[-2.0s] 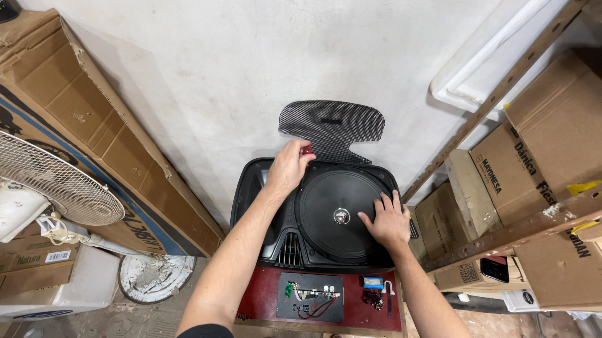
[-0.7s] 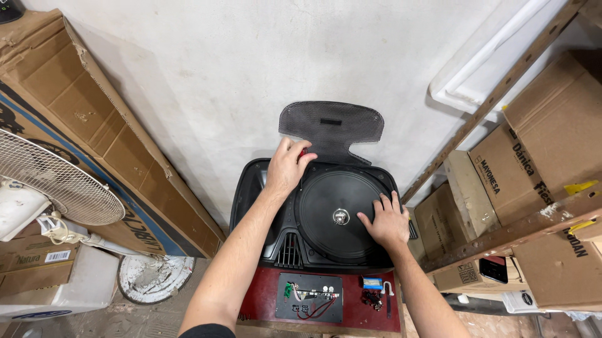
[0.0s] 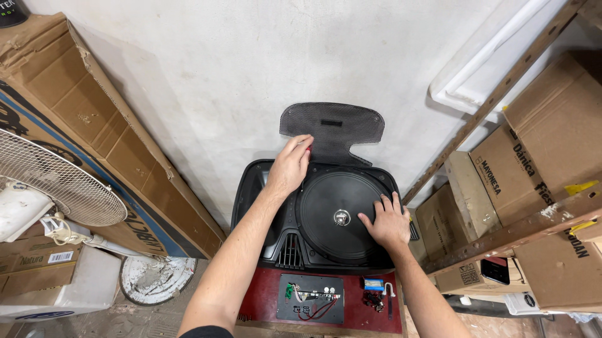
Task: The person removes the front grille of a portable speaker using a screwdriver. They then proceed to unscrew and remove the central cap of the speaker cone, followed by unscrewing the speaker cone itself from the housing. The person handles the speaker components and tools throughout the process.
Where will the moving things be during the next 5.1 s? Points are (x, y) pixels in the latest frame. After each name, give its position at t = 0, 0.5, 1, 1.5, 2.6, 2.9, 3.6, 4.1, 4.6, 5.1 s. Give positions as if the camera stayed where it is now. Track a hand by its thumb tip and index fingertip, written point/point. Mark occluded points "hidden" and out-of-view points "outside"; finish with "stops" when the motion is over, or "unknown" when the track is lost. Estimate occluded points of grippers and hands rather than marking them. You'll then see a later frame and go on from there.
red-handled screwdriver: (309, 151) (304, 155) (303, 159) hidden (307, 155) (307, 156) (333, 174) (338, 177) (363, 178) (366, 175)
left hand: (309, 148)/(315, 138) (304, 152)/(310, 140) (311, 155)/(305, 143) (307, 151)/(312, 138) (313, 157)/(311, 146) (312, 156)/(312, 141) (328, 164)/(322, 150) (334, 166)/(329, 153) (358, 169)/(357, 154) (362, 164)/(361, 149)
right hand: (360, 213)/(375, 204) (360, 213)/(375, 204) (360, 213)/(375, 204) (360, 214)/(375, 204) (359, 213)/(375, 204) (360, 213)/(375, 204) (359, 217)/(368, 206) (362, 220)/(366, 219) (409, 214)/(405, 203) (401, 211)/(397, 204)

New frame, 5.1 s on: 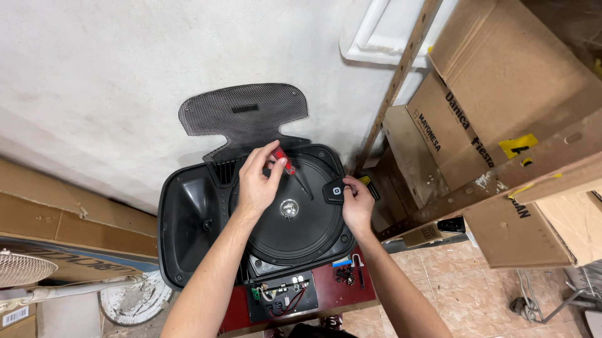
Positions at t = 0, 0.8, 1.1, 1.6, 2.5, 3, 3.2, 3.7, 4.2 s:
red-handled screwdriver: (291, 170) (252, 198) (251, 199) (253, 198) (242, 218) (228, 233) (229, 232) (238, 231) (235, 235)
left hand: (283, 158)/(276, 141) (228, 194)/(219, 186) (229, 196)/(221, 188) (232, 194)/(223, 185) (221, 229)/(208, 225) (206, 247)/(196, 247) (208, 246)/(198, 247) (217, 245)/(206, 246) (216, 251)/(206, 254)
right hand: (348, 188)/(343, 181) (310, 203)/(316, 190) (311, 202)/(316, 192) (310, 201)/(317, 191) (299, 215)/(294, 211) (297, 211)/(290, 213) (298, 216)/(292, 216) (292, 224)/(290, 222) (295, 220)/(292, 218)

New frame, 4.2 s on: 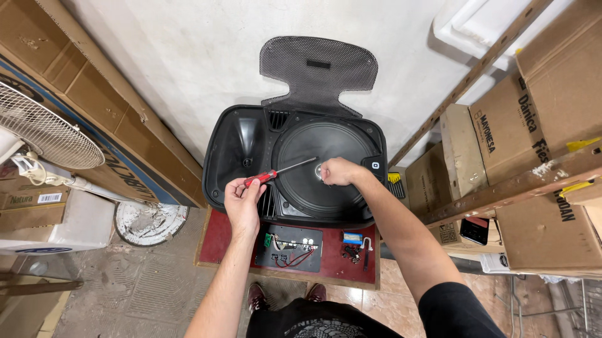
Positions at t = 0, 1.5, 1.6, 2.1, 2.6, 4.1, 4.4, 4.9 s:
red-handled screwdriver: (277, 173) (255, 171) (255, 173) (249, 179) (221, 204) (187, 255) (189, 255) (194, 254)
left hand: (256, 180)/(246, 180) (251, 195)/(253, 179) (251, 197)/(252, 180) (245, 204)/(246, 187) (207, 228)/(212, 212) (173, 281)/(178, 263) (177, 281)/(182, 263) (179, 279)/(185, 262)
right hand: (327, 183)/(324, 181) (328, 180)/(324, 180) (328, 181)/(323, 182) (326, 185)/(328, 182) (252, 240)/(248, 244) (232, 244)/(227, 245) (235, 242)/(230, 242) (238, 241)/(233, 241)

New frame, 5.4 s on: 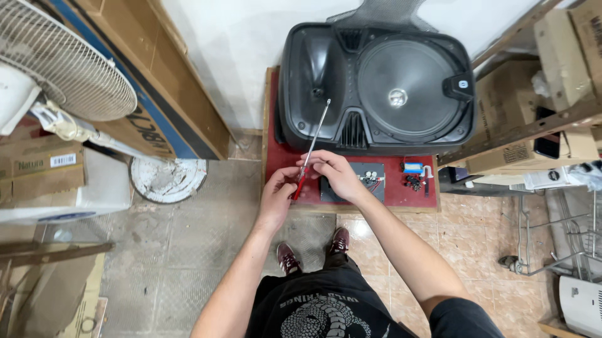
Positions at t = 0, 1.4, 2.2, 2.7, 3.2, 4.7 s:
red-handled screwdriver: (309, 158) hidden (438, 157) (440, 156) (442, 155) (417, 153)
left hand: (297, 185)/(300, 168) (399, 141)/(400, 127) (396, 142)/(397, 132) (397, 138)/(392, 138) (398, 142)/(398, 133) (385, 120)/(378, 131)
right hand: (313, 164)/(299, 156) (467, 141)/(466, 149) (452, 172)/(438, 163) (464, 155)/(455, 161) (454, 170)/(454, 181) (425, 165)/(416, 154)

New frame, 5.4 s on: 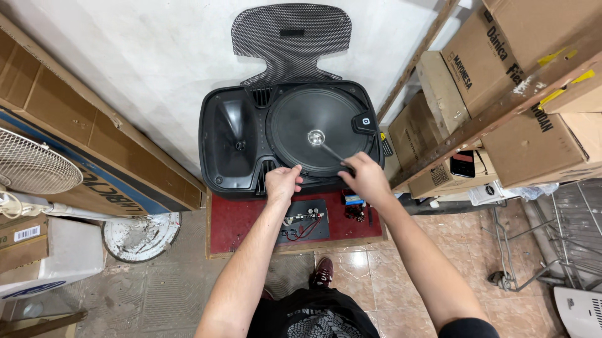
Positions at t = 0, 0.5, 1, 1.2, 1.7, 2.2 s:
red-handled screwdriver: (340, 160) (303, 166) (300, 172) (304, 172) (345, 154) (319, 174)
round black speaker cone: (316, 132) (315, 132) (313, 130) (313, 130) (311, 130) (298, 134)
left hand: (299, 168)/(299, 173) (298, 167)/(298, 173) (298, 164)/(296, 172) (300, 164)/(297, 173) (297, 163)/(291, 166) (279, 163)/(272, 168)
right hand: (341, 174)/(343, 164) (317, 179)/(322, 174) (315, 177)/(321, 176) (318, 177)/(322, 174) (346, 175)/(355, 155) (334, 171)/(340, 174)

